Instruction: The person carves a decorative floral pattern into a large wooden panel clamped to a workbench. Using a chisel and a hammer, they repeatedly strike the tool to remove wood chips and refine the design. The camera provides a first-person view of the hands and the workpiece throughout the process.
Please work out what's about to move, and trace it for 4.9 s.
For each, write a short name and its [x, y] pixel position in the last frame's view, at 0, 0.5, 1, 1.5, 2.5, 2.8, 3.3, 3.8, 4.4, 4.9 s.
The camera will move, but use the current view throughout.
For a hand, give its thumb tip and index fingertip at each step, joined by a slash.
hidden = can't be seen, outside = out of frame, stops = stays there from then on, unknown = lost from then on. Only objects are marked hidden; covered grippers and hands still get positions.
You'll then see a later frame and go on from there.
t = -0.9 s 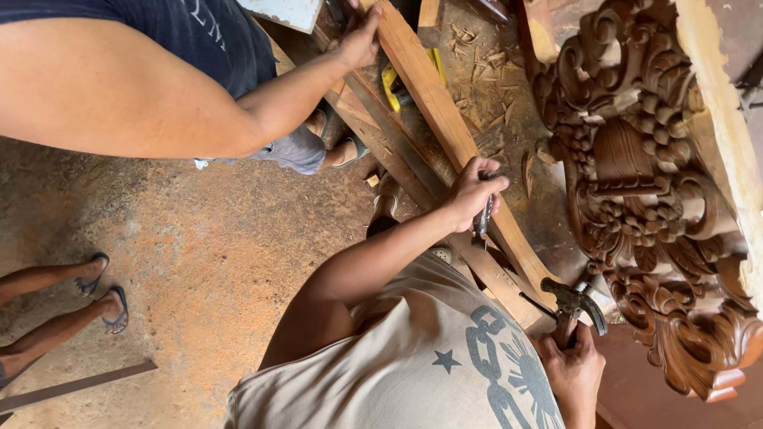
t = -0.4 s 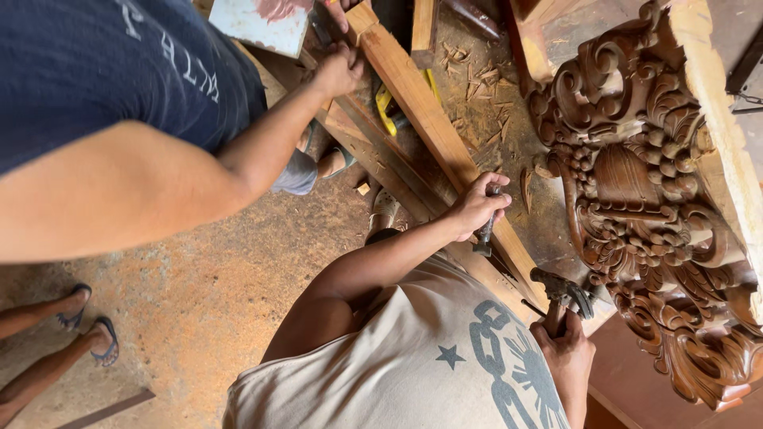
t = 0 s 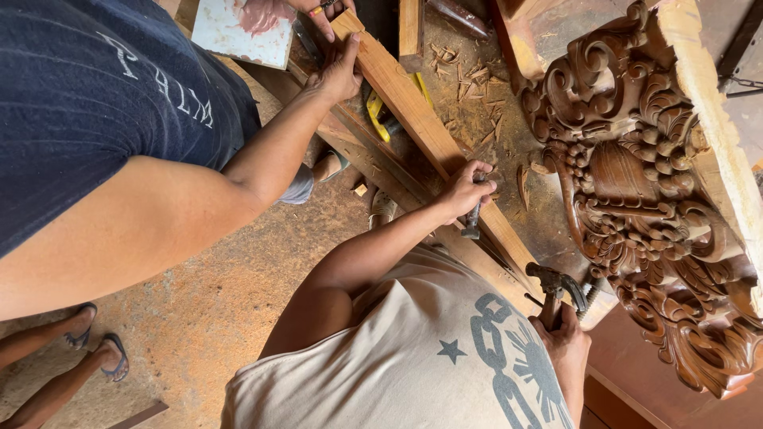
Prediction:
dark-handled chisel: [475, 207] [474, 208] [476, 206] [477, 206] [477, 204] [477, 203] [477, 203] [477, 204] [485, 198] [508, 145]
left hand: [496, 186]/[492, 170] [497, 183]/[490, 168] [498, 181]/[492, 166] [498, 181]/[492, 166] [498, 178]/[492, 163] [498, 178]/[491, 163] [499, 178]/[492, 163] [498, 179]/[491, 165] [503, 169]/[493, 159] [499, 144]/[498, 109]
right hand: [534, 319]/[549, 321] [532, 317]/[547, 316] [532, 316]/[545, 315] [530, 316]/[545, 315] [527, 314]/[542, 314] [528, 313]/[543, 314] [527, 314]/[544, 310] [528, 314]/[545, 310] [533, 313]/[548, 313] [540, 308]/[554, 301]

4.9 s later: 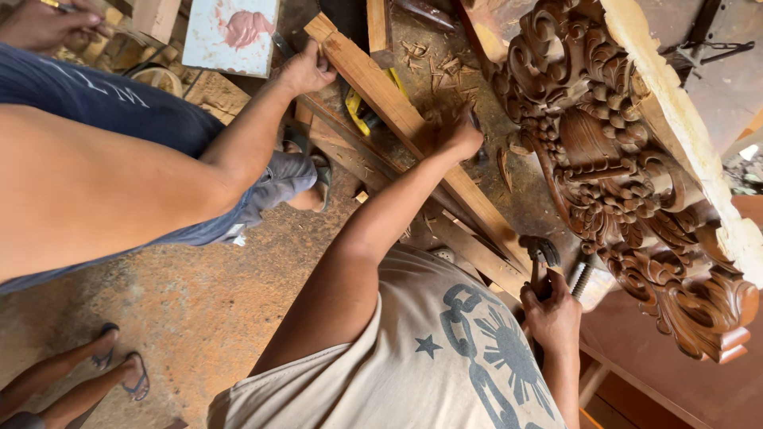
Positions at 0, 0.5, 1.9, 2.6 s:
claw hammer: [540, 268] [539, 240] [552, 233] [552, 233]
long curved wooden plank: [427, 145] [427, 145] [409, 134] [370, 170]
small wooden block: [320, 27] [335, 43] [333, 79] [278, 91]
left hand: [472, 136]/[468, 102] [372, 67]/[368, 52] [324, 71]/[319, 71] [262, 99]/[255, 79]
right hand: [528, 289]/[542, 281] [527, 257]/[546, 238] [463, 208]/[482, 205] [459, 255]/[465, 204]

